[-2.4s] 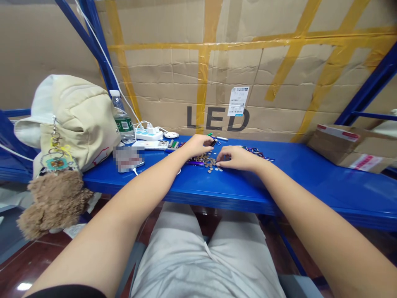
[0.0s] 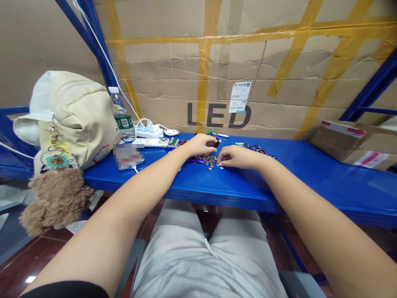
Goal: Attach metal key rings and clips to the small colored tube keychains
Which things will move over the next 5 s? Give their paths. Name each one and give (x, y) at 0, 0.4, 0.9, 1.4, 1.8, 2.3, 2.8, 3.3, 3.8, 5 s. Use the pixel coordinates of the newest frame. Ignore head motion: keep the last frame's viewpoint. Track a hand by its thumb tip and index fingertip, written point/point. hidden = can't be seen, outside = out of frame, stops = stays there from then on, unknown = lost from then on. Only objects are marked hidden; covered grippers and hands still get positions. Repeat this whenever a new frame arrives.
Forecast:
right hand: (223, 164)/(218, 166) (225, 164)/(221, 165) (228, 149)/(227, 149) (226, 149)/(227, 150) (226, 148)/(226, 147) (234, 152)/(239, 155) (234, 158)/(237, 159) (232, 156)/(236, 159) stops

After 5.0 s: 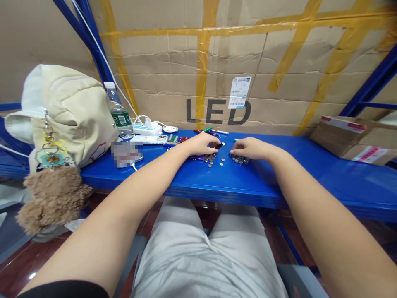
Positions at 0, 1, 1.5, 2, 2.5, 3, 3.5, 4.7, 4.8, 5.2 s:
black metal tube: (216, 145) (216, 145) (215, 144) (213, 143) (213, 144) (216, 144) (217, 142) (220, 137) stops
small silver end cap: hidden hidden hidden hidden hidden (231, 143) (227, 137) (227, 134) (228, 133) hidden
left hand: (216, 151)/(221, 147) (216, 151)/(220, 147) (216, 150)/(218, 147) (215, 151)/(217, 147) (213, 149)/(218, 148) (215, 150)/(220, 148) (219, 148)/(219, 148) (223, 139)/(225, 139) (223, 137)/(224, 136) (223, 140)/(227, 138)
right hand: (230, 153)/(233, 155) (231, 153)/(233, 155) (231, 154)/(233, 155) (231, 154)/(233, 155) (233, 151)/(234, 152) (230, 144)/(232, 148) (224, 135)/(229, 142) (228, 134)/(232, 139) (228, 134)/(232, 137) (229, 131)/(236, 143)

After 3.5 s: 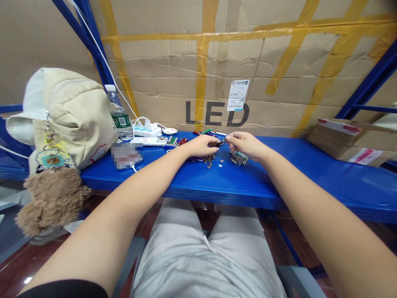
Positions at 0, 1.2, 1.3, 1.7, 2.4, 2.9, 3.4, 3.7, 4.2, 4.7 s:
black metal tube: (216, 144) (219, 139) (220, 137) (221, 139) (222, 139) (225, 138) (223, 137) (215, 134) (214, 136) (213, 136)
left hand: (218, 150)/(218, 150) (222, 141)/(224, 141) (222, 139)/(223, 138) (222, 142)/(226, 139) (223, 143)/(229, 139) (224, 142)/(229, 139) (222, 141)/(225, 138) (217, 137)/(220, 133) (216, 139)/(218, 137) (216, 139)/(218, 137)
right hand: (223, 137)/(228, 144) (227, 136)/(231, 141) (227, 136)/(231, 139) (227, 133)/(234, 145) (229, 130)/(230, 144) (231, 126)/(233, 146) (226, 133)/(231, 142) (249, 126)/(248, 135) unknown

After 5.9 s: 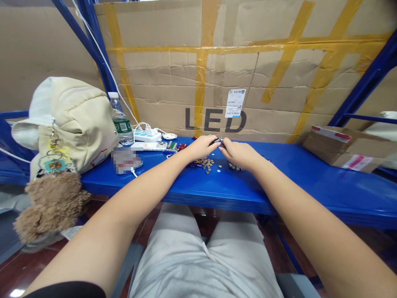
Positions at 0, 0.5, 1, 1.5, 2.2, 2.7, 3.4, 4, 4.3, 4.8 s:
purple metal tube: hidden hidden hidden hidden hidden hidden (206, 149) (210, 147) (212, 146) (215, 144)
left hand: (219, 143)/(215, 147) (221, 143)/(215, 147) (221, 148)/(217, 152) (210, 138)/(205, 128) (200, 155)/(192, 155) (201, 153)/(201, 145) (211, 158)/(212, 146) (209, 158)/(217, 135) (209, 154)/(223, 139) (215, 150)/(217, 142)
right hand: (221, 149)/(223, 148) (222, 150)/(223, 148) (224, 147)/(224, 151) (233, 143)/(233, 142) (229, 155)/(231, 156) (221, 168)/(219, 169) (222, 160)/(223, 162) (222, 156)/(222, 157) (221, 156)/(222, 158) (222, 148)/(221, 148)

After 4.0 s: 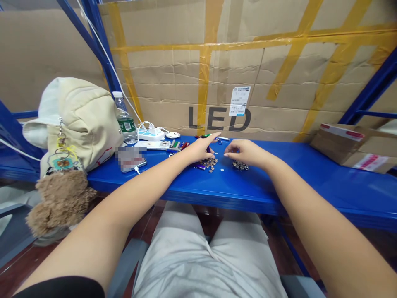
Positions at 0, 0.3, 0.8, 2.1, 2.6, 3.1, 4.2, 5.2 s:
left hand: (213, 156)/(221, 134) (212, 153)/(226, 137) (219, 148)/(221, 141) (216, 147)/(218, 143) (215, 149)/(217, 145) (217, 151)/(220, 146) (213, 147)/(213, 143) (216, 151)/(218, 146)
right hand: (226, 154)/(226, 156) (225, 155)/(226, 157) (225, 146)/(225, 147) (219, 161)/(218, 161) (219, 160)/(221, 162) (220, 145)/(218, 144) (219, 157)/(218, 157) (219, 145)/(218, 144)

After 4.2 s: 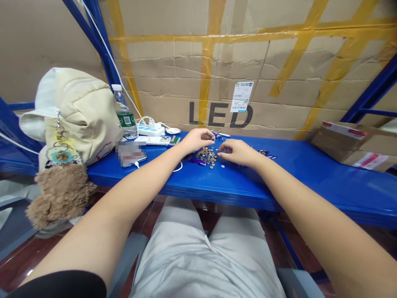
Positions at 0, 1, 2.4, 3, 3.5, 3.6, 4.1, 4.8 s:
purple metal tube: (212, 138) (215, 141) (213, 139) (213, 141) (217, 140) (217, 140) stops
small silver end cap: hidden hidden hidden (234, 151) (224, 139) (223, 139) (225, 139) hidden
left hand: (214, 143)/(214, 139) (217, 147)/(219, 142) (215, 144)/(217, 140) (216, 147)/(218, 143) (220, 146)/(223, 143) stops
right hand: (219, 153)/(219, 153) (220, 141)/(219, 140) (235, 155)/(235, 157) (236, 152)/(235, 154) (224, 140)/(225, 140) (223, 141)/(223, 141) (219, 139)/(224, 146) (225, 142)/(228, 145)

